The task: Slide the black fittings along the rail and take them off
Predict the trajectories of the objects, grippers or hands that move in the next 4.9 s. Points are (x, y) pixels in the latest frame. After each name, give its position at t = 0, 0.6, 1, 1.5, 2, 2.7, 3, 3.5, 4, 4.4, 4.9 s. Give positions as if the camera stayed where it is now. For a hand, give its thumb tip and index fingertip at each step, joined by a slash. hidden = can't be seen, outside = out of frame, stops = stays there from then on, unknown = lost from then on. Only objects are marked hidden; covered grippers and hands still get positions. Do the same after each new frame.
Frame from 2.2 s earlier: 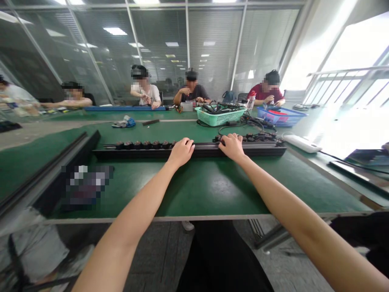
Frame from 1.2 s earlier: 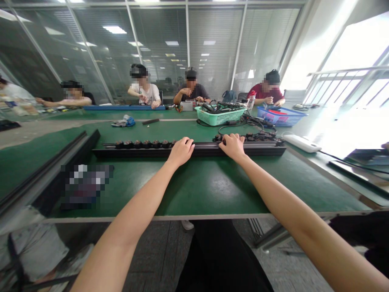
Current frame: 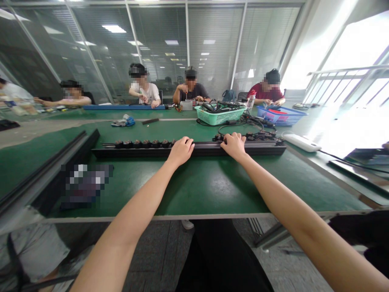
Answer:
right hand: (225, 142)/(225, 141) (226, 142)/(227, 139) (226, 142)/(227, 139) (226, 142)/(228, 139) (228, 142)/(230, 138) stops

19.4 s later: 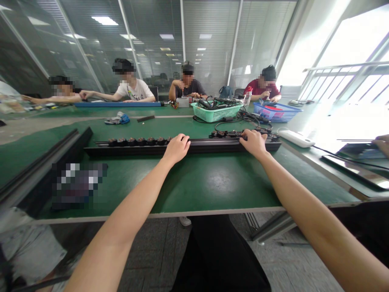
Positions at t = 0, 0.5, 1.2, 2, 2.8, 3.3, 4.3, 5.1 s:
right hand: (242, 138)/(242, 137) (241, 139)/(243, 135) (242, 139)/(249, 140) (244, 139)/(253, 142) stops

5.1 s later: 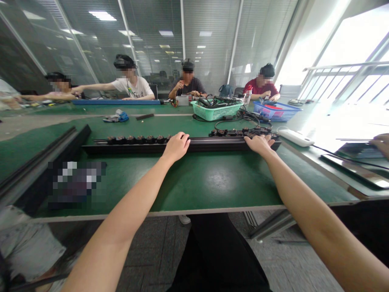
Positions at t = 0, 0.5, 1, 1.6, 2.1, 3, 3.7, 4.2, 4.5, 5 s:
right hand: (245, 137)/(254, 141) (247, 137)/(255, 140) (248, 136)/(255, 139) (248, 136)/(256, 140) (249, 136)/(256, 139) (251, 136)/(258, 139) stops

